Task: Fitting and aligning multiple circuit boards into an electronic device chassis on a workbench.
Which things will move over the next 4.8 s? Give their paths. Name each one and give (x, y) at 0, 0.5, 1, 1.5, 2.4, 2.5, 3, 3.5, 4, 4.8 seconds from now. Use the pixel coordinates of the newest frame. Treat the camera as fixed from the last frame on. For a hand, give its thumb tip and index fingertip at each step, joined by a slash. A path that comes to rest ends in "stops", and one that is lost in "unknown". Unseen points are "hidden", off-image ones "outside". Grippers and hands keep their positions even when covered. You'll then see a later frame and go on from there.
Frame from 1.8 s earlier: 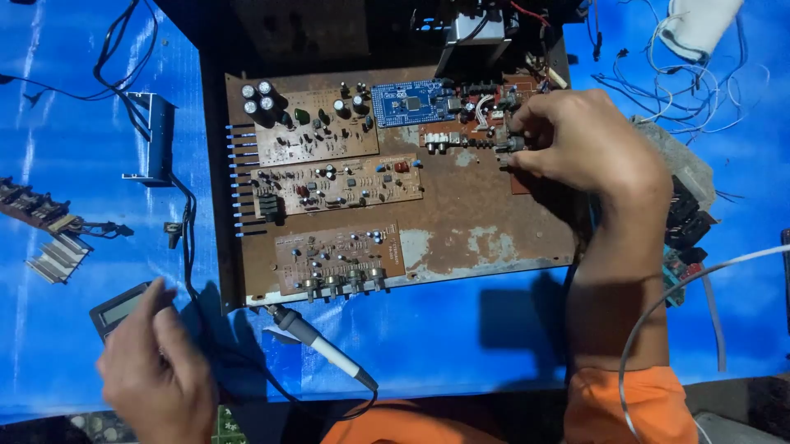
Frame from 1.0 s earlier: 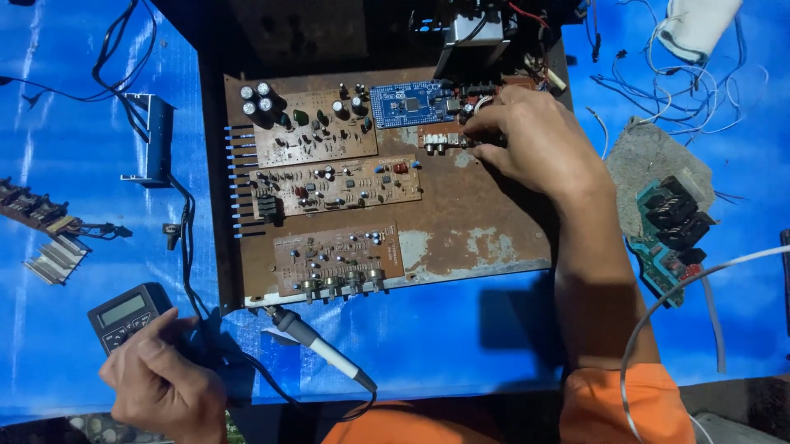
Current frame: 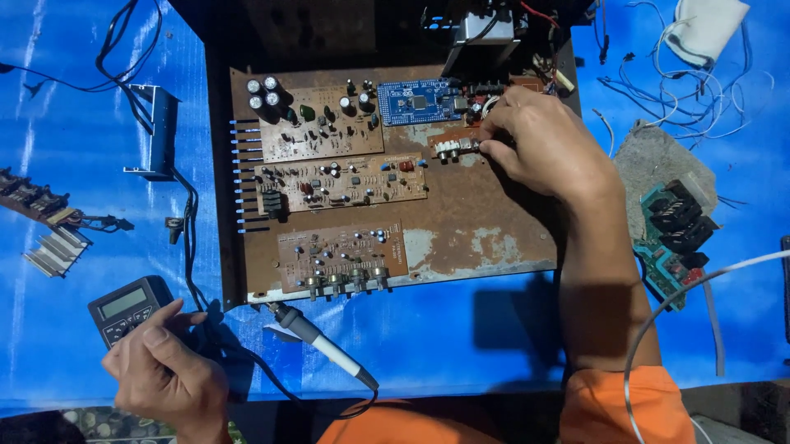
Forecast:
narrow circuit board with four potentiometers: (33, 200) (33, 200) (33, 200) (33, 200) (33, 200) (33, 200) (33, 200) (19, 197) (33, 211) (460, 228)
left hand: (152, 323)/(182, 300) (150, 323)/(181, 300) (151, 321)/(182, 300) (150, 323)/(180, 300) (120, 355)/(154, 328) (121, 363)/(155, 333) (95, 389)/(151, 343) (117, 370)/(157, 343) (128, 373)/(170, 346) (120, 383)/(166, 355)
right hand: (491, 144)/(494, 132) (490, 141)/(493, 134) (492, 147)/(490, 128) (478, 125)/(478, 95) (352, 179)/(323, 125) (313, 198)/(274, 153) (89, 224)/(9, 204) (70, 228)/(74, 229) (59, 225)/(63, 226) (483, 273)/(486, 267)

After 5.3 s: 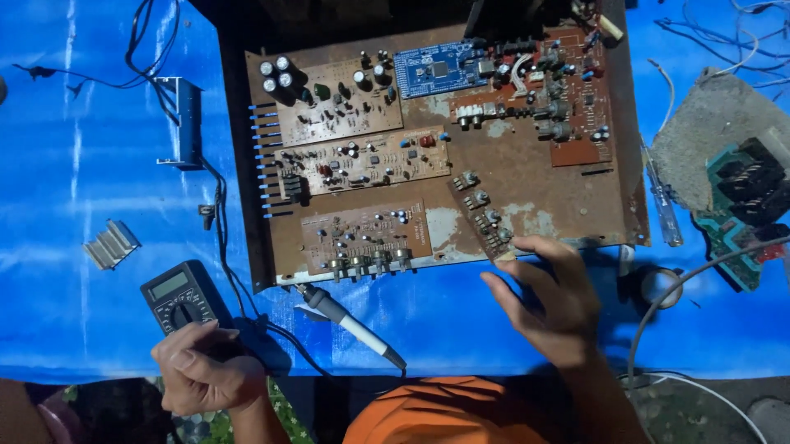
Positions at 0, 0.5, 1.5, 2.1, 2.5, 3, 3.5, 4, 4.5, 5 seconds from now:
narrow circuit board with four potentiometers: (481, 216) (519, 205) (506, 178) (491, 182) (507, 218) (502, 241) (495, 230) (520, 194) (504, 179) (495, 177)
right hand: (490, 275)/(507, 264) (551, 244)/(571, 241) (490, 231)/(515, 225) (508, 230)/(529, 219) (543, 249)/(564, 235) (546, 247)/(567, 234) (540, 241)/(543, 226) (531, 248)/(552, 241) (500, 246)/(519, 231) (553, 242)/(555, 226)

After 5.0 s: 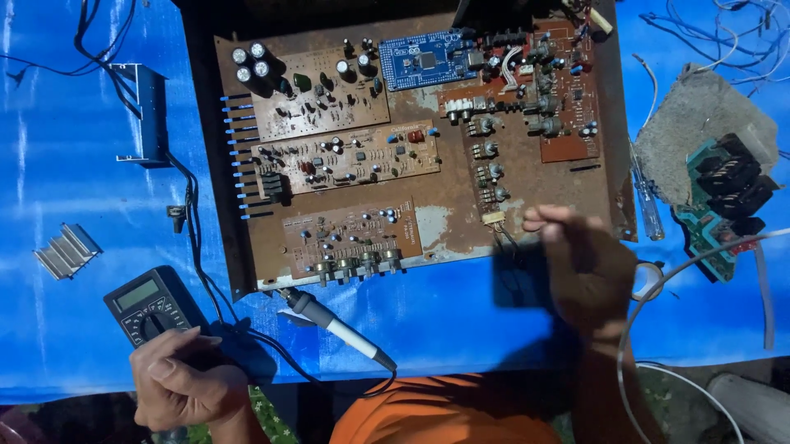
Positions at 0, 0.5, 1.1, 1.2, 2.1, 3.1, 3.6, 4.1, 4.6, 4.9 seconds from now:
narrow circuit board with four potentiometers: (485, 166) (476, 193) (475, 214) (477, 216) (552, 213) (528, 210) (518, 205) (501, 203) (497, 208) (520, 212)
right hand: (544, 232)/(546, 217) (464, 265)/(451, 244) (483, 234)/(478, 205) (490, 233)/(481, 213) (559, 236)/(572, 220) (512, 226)/(538, 209) (508, 222)/(522, 204) (495, 227)/(511, 208) (495, 230)/(509, 209) (525, 240)/(536, 217)

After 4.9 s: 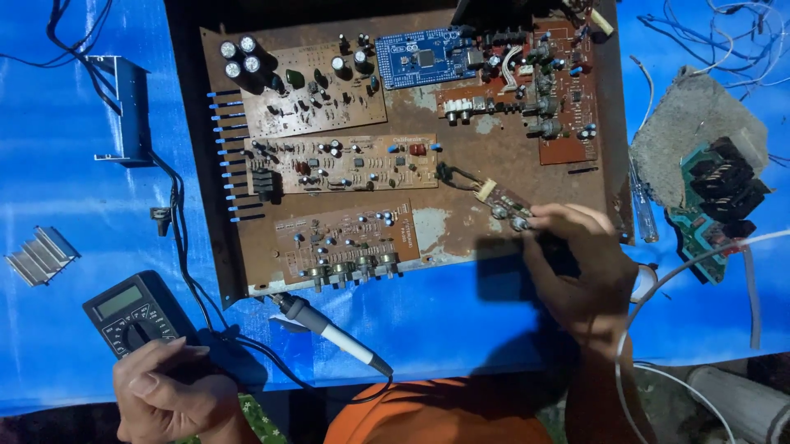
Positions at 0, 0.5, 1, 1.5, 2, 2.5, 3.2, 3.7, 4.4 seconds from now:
narrow circuit board with four potentiometers: (520, 215) (529, 208) (514, 212) (537, 213) (537, 213) (537, 213) (506, 221) (479, 314) (493, 321)
long tan circuit board with red capacitors: (343, 164) (343, 164) (343, 164) (333, 162) (332, 162) (328, 161) (317, 163) stops
left hand: (128, 376)/(176, 349) (132, 374)/(176, 342) (131, 368)/(177, 338) (126, 367)/(174, 338) (127, 363)/(177, 336) (126, 365)/(172, 336) (140, 343)/(160, 319) (83, 208)/outside (73, 145)/(66, 162)
right hand: (525, 243)/(537, 220) (538, 228)/(554, 214) (475, 218)/(493, 176) (412, 181)/(398, 156) (417, 180)/(403, 159) (431, 168)/(390, 142) (506, 232)/(516, 199) (478, 323)/(483, 301) (478, 319)/(483, 302)

